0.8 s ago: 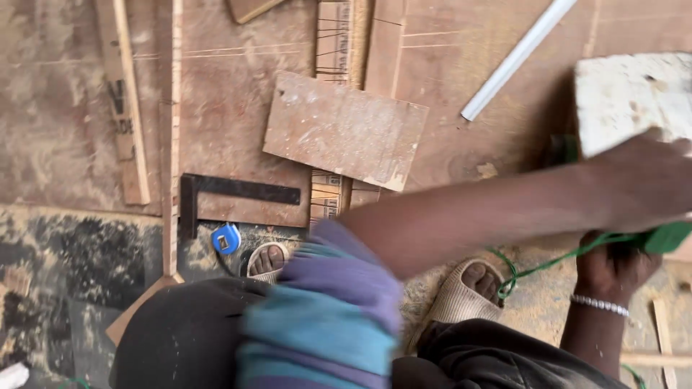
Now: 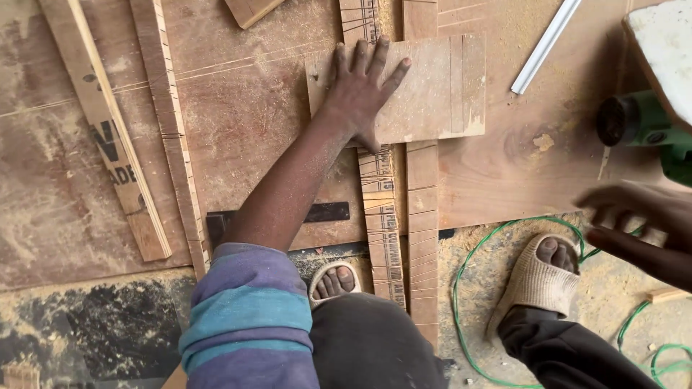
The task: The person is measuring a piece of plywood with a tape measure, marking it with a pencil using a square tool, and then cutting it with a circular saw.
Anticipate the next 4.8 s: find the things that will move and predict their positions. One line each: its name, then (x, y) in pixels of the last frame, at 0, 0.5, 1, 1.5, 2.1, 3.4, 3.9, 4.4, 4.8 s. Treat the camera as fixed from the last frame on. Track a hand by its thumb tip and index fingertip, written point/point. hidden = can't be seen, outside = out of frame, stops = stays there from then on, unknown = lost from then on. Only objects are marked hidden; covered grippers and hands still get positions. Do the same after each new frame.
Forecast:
small rectangular plywood piece: (398, 91) (398, 73) (398, 73) (398, 73) (398, 73) (398, 73) (394, 82) stops
black metal try square: (297, 214) (297, 214) (238, 207) (195, 216) (407, 96) (443, 93) (449, 85) (447, 76) (455, 68)
left hand: (379, 157)/(407, 58) (293, 191)/(237, 152) (234, 241)/(201, 228) (188, 278)/(173, 273) (381, 173)/(383, 147) (417, 176)/(415, 139) (382, 170)/(426, 92) (376, 168)/(422, 81) (379, 165)/(424, 80)

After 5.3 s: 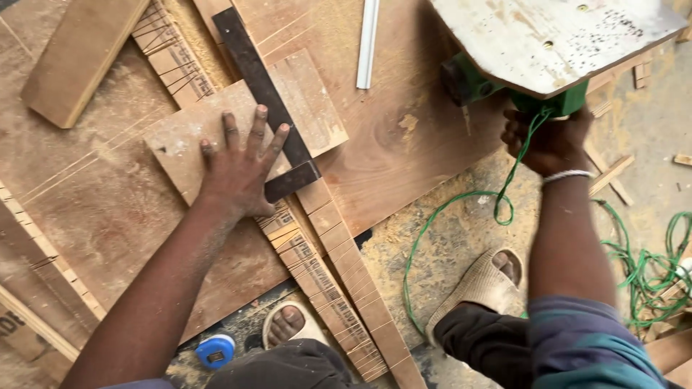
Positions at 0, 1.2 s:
small rectangular plywood piece: (247, 132) (232, 143)
black metal try square: (276, 117) (291, 128)
green circular saw: (541, 54) (396, 156)
right hand: (584, 90)/(517, 106) (438, 199)/(427, 174)

